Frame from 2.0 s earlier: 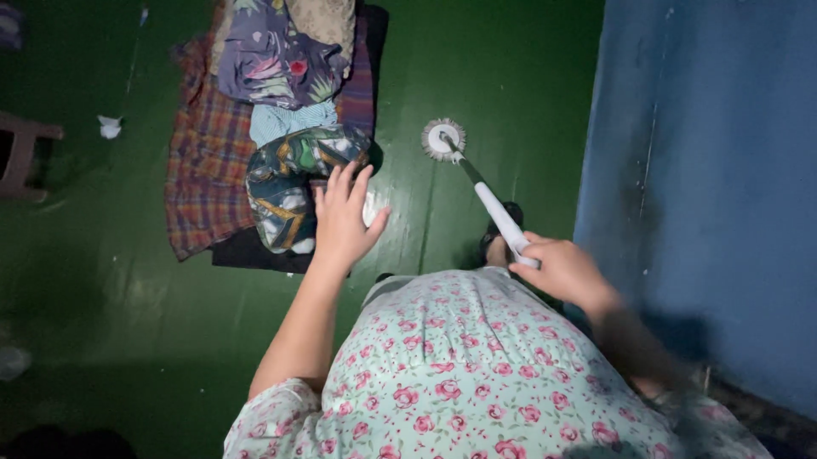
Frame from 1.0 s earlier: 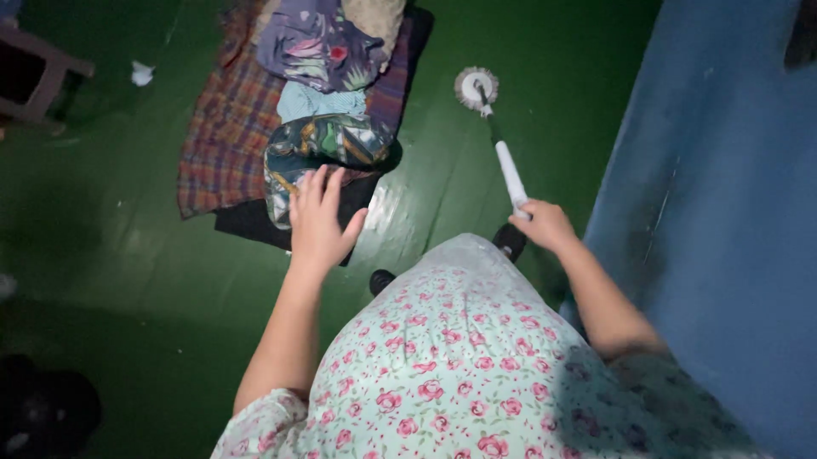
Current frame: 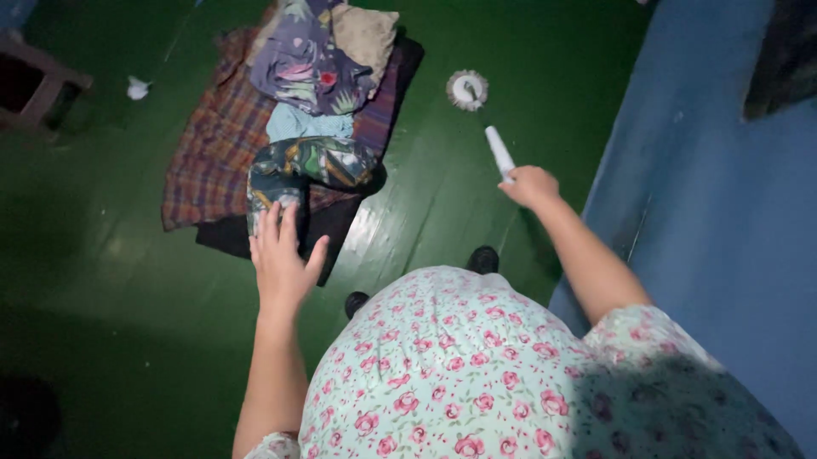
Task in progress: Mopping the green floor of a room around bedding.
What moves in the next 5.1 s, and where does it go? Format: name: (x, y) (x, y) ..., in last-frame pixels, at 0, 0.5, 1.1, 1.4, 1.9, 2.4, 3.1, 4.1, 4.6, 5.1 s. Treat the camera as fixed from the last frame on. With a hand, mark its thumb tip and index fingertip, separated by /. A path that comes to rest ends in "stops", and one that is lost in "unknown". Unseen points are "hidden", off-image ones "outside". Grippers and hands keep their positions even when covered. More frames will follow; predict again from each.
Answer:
white-handled spin mop with round head: (490, 131) (507, 136) (477, 292) (490, 274) (534, 181) (526, 239) (544, 271) (560, 218) (499, 270) (520, 166)
left hand: (326, 241)/(291, 204) (314, 247)/(279, 212) (369, 284)/(364, 239) (363, 287)/(352, 242) (346, 285)/(317, 248) (353, 293)/(340, 249) (411, 301)/(409, 255) (417, 266)/(405, 222) (420, 271)/(420, 225) (405, 239)/(385, 198)
right hand: (497, 189)/(504, 179) (548, 195)/(553, 186) (464, 374)/(476, 369) (468, 338)/(485, 339) (503, 216)/(516, 216) (492, 302)/(506, 302) (519, 341)/(529, 337) (535, 275)/(548, 275) (509, 364)/(516, 355) (521, 241)/(529, 237)

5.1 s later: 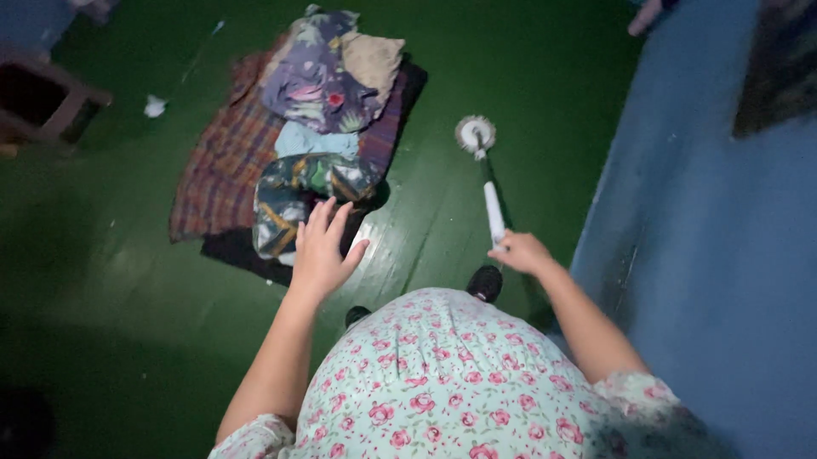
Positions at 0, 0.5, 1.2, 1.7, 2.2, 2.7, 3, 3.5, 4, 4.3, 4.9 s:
white-handled spin mop with round head: (489, 186) (487, 153) (442, 252) (412, 220) (436, 148) (412, 183) (366, 233) (371, 213) (411, 157) (401, 169) (378, 201)
left hand: (365, 245)/(347, 205) (336, 262)/(304, 231) (360, 253)/(358, 210) (314, 260)/(299, 220) (273, 292)/(235, 273) (240, 314)/(200, 294) (232, 309)/(199, 280) (231, 314)/(196, 287) (246, 339)/(204, 318) (255, 337)/(218, 316) (256, 333)/(233, 297)
right hand: (489, 258)/(498, 255) (502, 221)/(507, 210) (446, 338)/(458, 334) (421, 293)/(433, 288) (445, 200)/(457, 192) (412, 238)/(421, 229) (361, 280)/(382, 276) (365, 256)/(384, 249) (418, 217)/(428, 205) (408, 230)/(415, 219) (382, 256)/(394, 239)

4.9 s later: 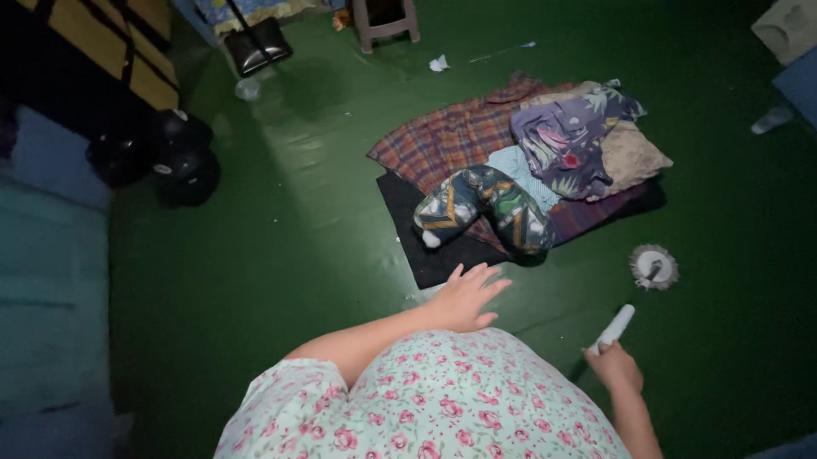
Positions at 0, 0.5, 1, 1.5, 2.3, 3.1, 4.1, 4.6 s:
white-handled spin mop with round head: (628, 310) (612, 329) (696, 304) (689, 311) (665, 388) (739, 323) (681, 387) (767, 350)
left hand: (491, 320)/(507, 281) (506, 333)/(528, 296) (550, 338)/(560, 296) (543, 288)/(553, 248) (617, 342)/(657, 315) (608, 308)/(612, 266) (612, 337)/(650, 312) (688, 353)/(723, 321)
right hand: (583, 350)/(601, 346) (573, 366)/(591, 374) (661, 352)/(679, 342) (646, 367)/(674, 358) outside (699, 382)/(721, 367) (623, 426)/(631, 437) (697, 391)/(704, 399)

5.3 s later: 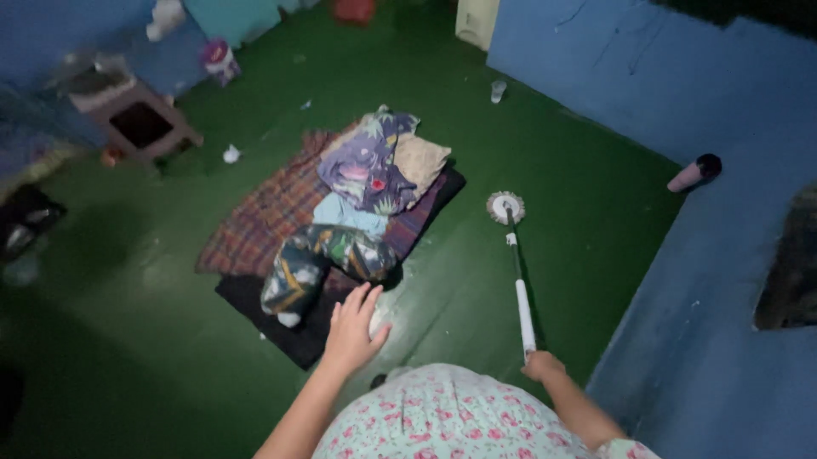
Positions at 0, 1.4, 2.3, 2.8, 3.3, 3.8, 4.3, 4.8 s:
white-handled spin mop with round head: (520, 280) (485, 237) (446, 290) (418, 317) (470, 237) (496, 228) (459, 266) (421, 297)
left hand: (388, 325)/(376, 284) (365, 340)/(338, 310) (341, 345)/(323, 309) (366, 338)/(361, 297) (343, 326)/(320, 297) (320, 348)/(290, 326) (315, 325)/(294, 292) (338, 323)/(324, 285)
right hand: (521, 370)/(526, 357) (466, 282)/(480, 277) (415, 332)/(432, 334) (397, 364)/(415, 368) (446, 274)/(460, 275) (486, 285)/(495, 277) (436, 326)/(449, 322) (401, 334)/(420, 339)

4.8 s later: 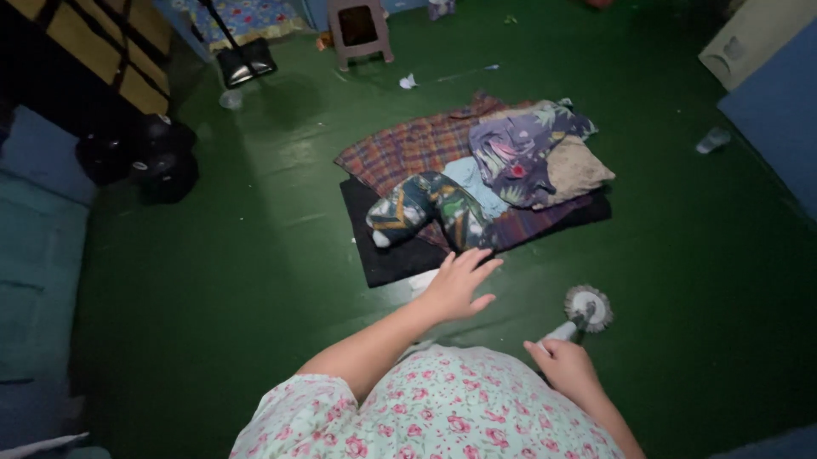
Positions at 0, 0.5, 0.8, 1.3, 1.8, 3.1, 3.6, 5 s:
white-handled spin mop with round head: (571, 326) (644, 289) (704, 293) (666, 320) (614, 354) (671, 308) (626, 340) (655, 310)
left hand: (489, 303)/(499, 262) (501, 310)/(498, 271) (475, 322)/(460, 283) (500, 288)/(504, 249) (554, 334)/(579, 298) (549, 348)/(548, 309) (512, 302)/(520, 268) (468, 298)/(454, 268)
right hand: (529, 347)/(543, 363) (581, 304)/(593, 315) (663, 339)/(680, 336) (611, 367)/(623, 366) (556, 409)/(567, 419) (647, 366)/(666, 358) (572, 403)/(587, 404) (627, 368)/(645, 352)

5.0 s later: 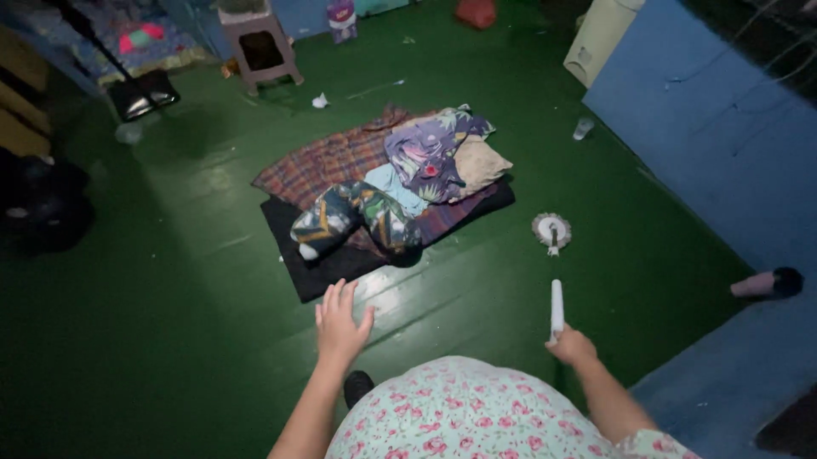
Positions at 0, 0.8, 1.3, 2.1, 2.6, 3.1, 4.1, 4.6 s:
white-handled spin mop with round head: (557, 283) (488, 346) (535, 267) (550, 257) (519, 303) (573, 259) (557, 273) (576, 272)
left hand: (371, 307)/(352, 281) (422, 321)/(430, 286) (389, 283)/(382, 254) (389, 267)/(381, 237) (452, 282)/(462, 249) (461, 279)/(456, 247) (455, 270)/(459, 237) (489, 281)/(491, 248)
right hand: (545, 343)/(558, 324) (458, 415)/(474, 419) (507, 317)/(522, 317) (523, 315)/(535, 305) (489, 381)/(502, 381) (550, 316)/(566, 320) (525, 341)/(537, 344) (554, 331)/(567, 335)

